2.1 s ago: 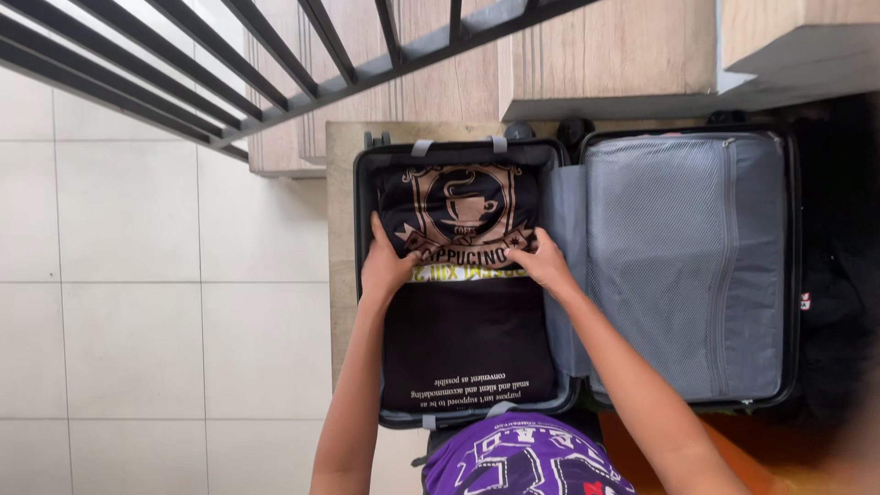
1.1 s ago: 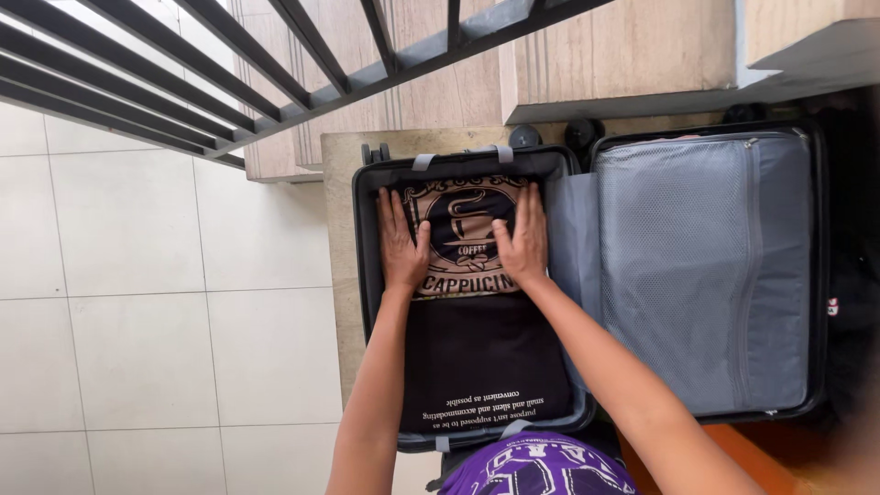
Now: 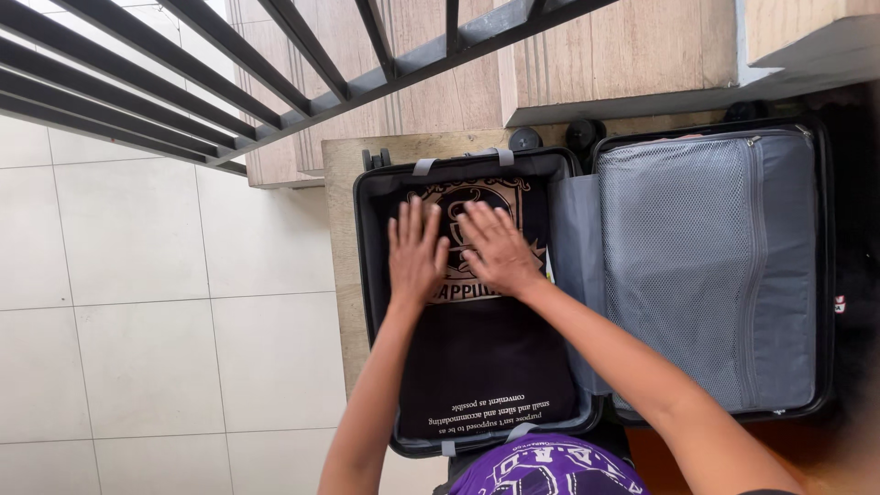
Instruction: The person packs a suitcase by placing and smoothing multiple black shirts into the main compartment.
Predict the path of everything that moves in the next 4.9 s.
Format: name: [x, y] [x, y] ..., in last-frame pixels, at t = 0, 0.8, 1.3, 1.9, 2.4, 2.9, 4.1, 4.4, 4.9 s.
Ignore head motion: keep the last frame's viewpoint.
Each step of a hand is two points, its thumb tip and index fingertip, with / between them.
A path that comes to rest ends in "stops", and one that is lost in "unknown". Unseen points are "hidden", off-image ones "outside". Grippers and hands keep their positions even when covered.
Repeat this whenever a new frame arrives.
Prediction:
black Cappucino print T-shirt: [465, 239] [474, 245] [480, 219] stops
left hand: [443, 236]/[429, 203] [432, 242]/[400, 214] [446, 273]/[417, 244] [548, 356]/[549, 327] [706, 405]/[713, 383] [764, 417]/[766, 396] [794, 377]/[785, 360] [827, 375]/[812, 355] [836, 348]/[813, 340]
right hand: [468, 253]/[463, 215] [520, 247]/[548, 218] [528, 271]/[553, 242] [616, 352]/[610, 339] [728, 395]/[721, 378] [783, 411]/[773, 396] [842, 370]/[835, 355] outside outside

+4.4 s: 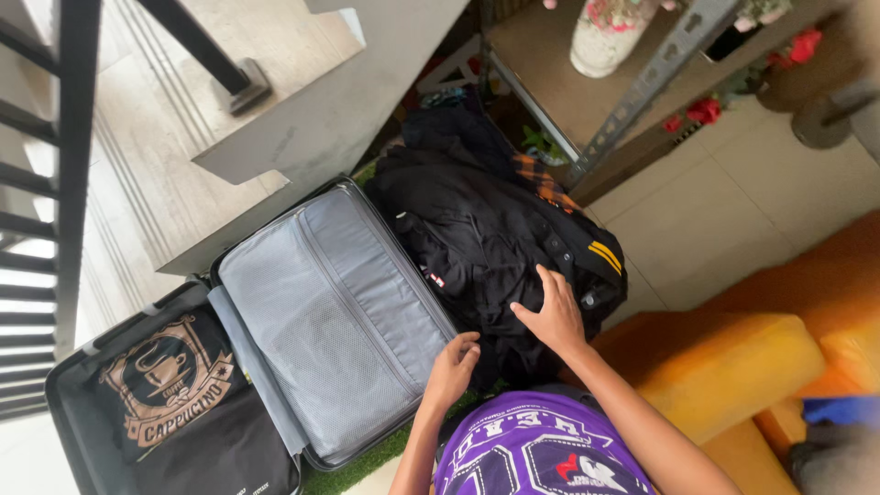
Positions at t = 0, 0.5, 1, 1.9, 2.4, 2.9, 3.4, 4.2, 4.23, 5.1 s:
black Teppan.bjm CREW T-shirt: [481, 282] [478, 279] [463, 299] [304, 366] [341, 358] [332, 351] [337, 318] [320, 276] [323, 275] [338, 299]
left hand: [475, 347]/[474, 333] [474, 321]/[481, 317] [433, 306]/[435, 298] [243, 427]/[251, 370] [333, 370]/[344, 357] [334, 385]/[352, 368] [291, 378]/[309, 370] [185, 301]/[196, 289] [193, 301]/[197, 290] [362, 402]/[367, 391]
right hand: [516, 303]/[539, 264] [512, 285]/[514, 282] [479, 350]/[476, 344] [486, 360]/[478, 359] [392, 387]/[386, 340] [369, 308]/[365, 307] [378, 273]/[397, 255] [369, 188]/[376, 164] [373, 194]/[382, 168] [432, 379]/[435, 352]

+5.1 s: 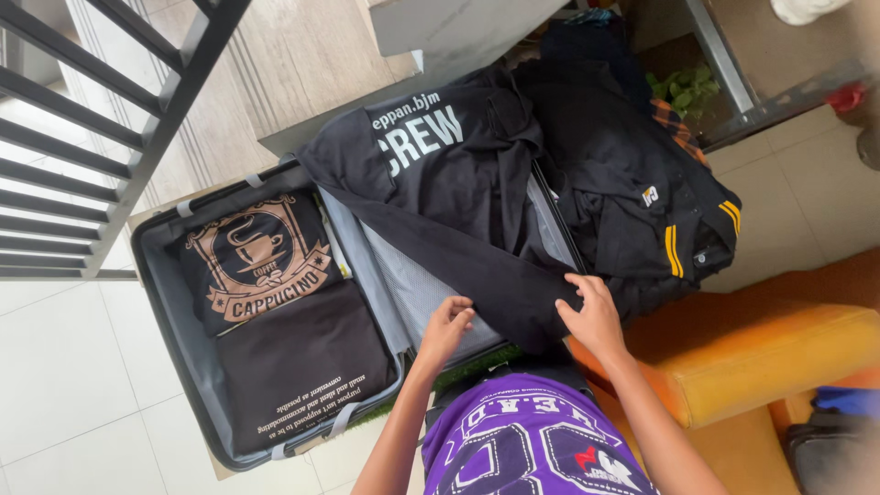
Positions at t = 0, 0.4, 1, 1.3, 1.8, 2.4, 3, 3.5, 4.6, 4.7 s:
black Teppan.bjm CREW T-shirt: [461, 206] [471, 215] [474, 221] [469, 225] [479, 235] [467, 244] [472, 246] [464, 236] [460, 219] [455, 218]
left hand: [469, 313]/[469, 304] [508, 325]/[513, 327] [512, 370]/[511, 358] [504, 385]/[502, 367] [452, 398]/[452, 374] [440, 426]/[441, 413] [521, 345]/[508, 327] [575, 275]/[545, 255] [429, 183]/[387, 163] [399, 175]/[363, 163]
right hand: [560, 302]/[568, 277] [536, 337]/[540, 331] [601, 311]/[604, 278] [584, 314]/[590, 281] [598, 313]/[601, 322] [604, 349]/[599, 344] [596, 279]/[590, 279] [540, 155]/[542, 166] [560, 161]/[562, 144] [555, 173]/[559, 156]

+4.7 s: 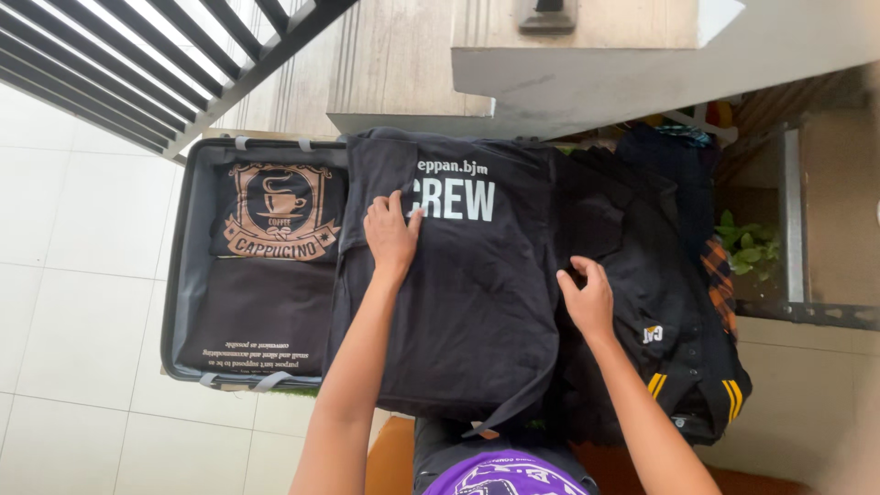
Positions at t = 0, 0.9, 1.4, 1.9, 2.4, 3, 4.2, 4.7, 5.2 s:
black Teppan.bjm CREW T-shirt: [451, 268] [455, 287] [450, 280] [446, 270] [458, 277] [463, 283] [456, 287] stops
left hand: [419, 209]/[393, 185] [346, 276]/[332, 265] [356, 314]/[345, 306] [328, 350]/[329, 347] [329, 366]/[309, 344] [332, 204]/[285, 193] [423, 216]/[412, 182] [420, 230]/[422, 195] [290, 237]/[288, 225]
right hand: [562, 273]/[575, 260] [577, 364]/[578, 374] [566, 389]/[563, 382] [546, 431]/[539, 409] [596, 413]/[597, 409] [461, 317]/[474, 295] [474, 182]/[497, 146] [461, 225]/[474, 196] [463, 222]/[474, 194]

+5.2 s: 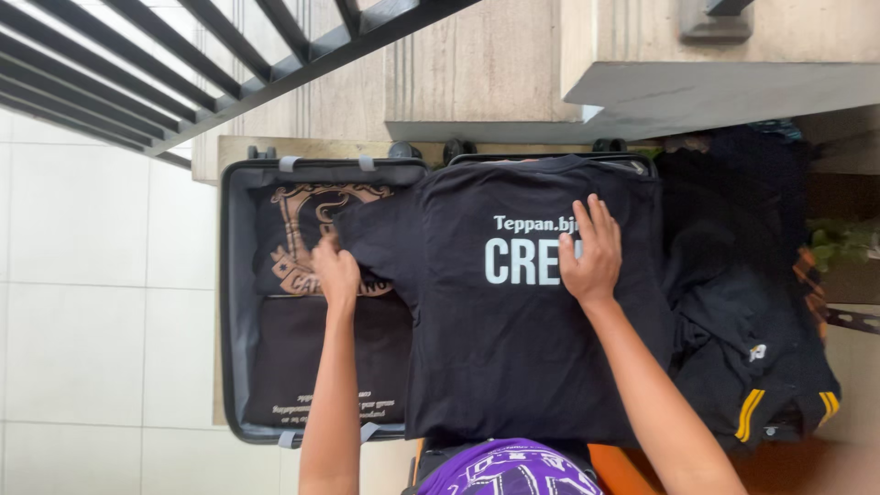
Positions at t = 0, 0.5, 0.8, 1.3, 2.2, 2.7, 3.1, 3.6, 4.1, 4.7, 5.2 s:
left hand: [341, 250]/[335, 235] [352, 247]/[354, 243] [331, 254]/[302, 242] [492, 251]/[474, 217] [438, 260]/[412, 222] [514, 266]/[501, 224] [512, 266]/[499, 225] [419, 242]/[404, 209] [521, 283]/[502, 243] [531, 283]/[516, 245] [534, 275]/[519, 238]
right hand: [565, 237]/[577, 205] [567, 234]/[579, 204] [565, 234]/[577, 203] [566, 235]/[579, 205] [581, 243]/[607, 209] [623, 248]/[643, 219] [542, 281]/[550, 246] [605, 256]/[626, 228] [552, 283]/[573, 245] [704, 250]/[742, 232] [725, 265]/[737, 266]

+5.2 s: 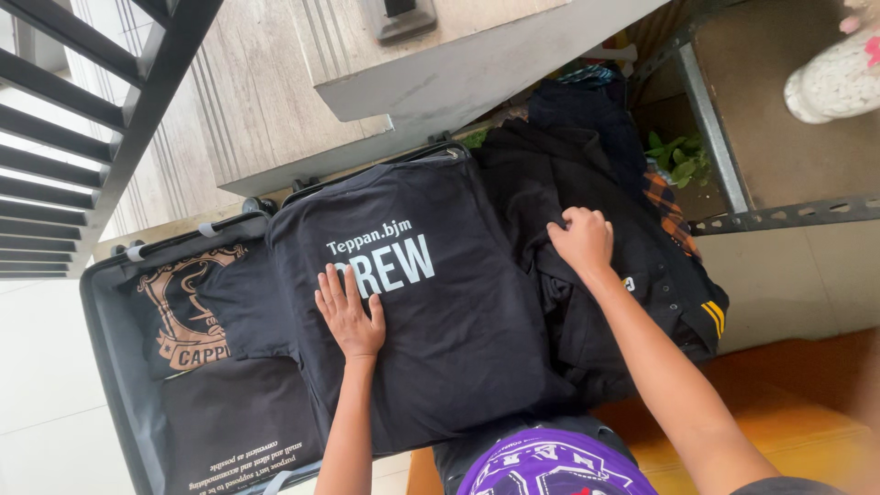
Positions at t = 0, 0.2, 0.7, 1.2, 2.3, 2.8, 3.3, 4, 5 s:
left hand: [375, 293]/[347, 266] [375, 294]/[347, 266] [377, 292]/[346, 266] [375, 292]/[346, 266] [346, 337]/[304, 321] [364, 374]/[336, 346] [341, 393]/[316, 373] [367, 393]/[324, 372] [374, 402]/[348, 370]
right hand: [554, 223]/[566, 220] [582, 222]/[587, 224] [490, 210]/[485, 174] [507, 226]/[511, 186] [447, 299]/[456, 262] [439, 343]/[441, 307] [363, 437]/[347, 402] [493, 341]/[504, 304] [420, 408]/[423, 367]

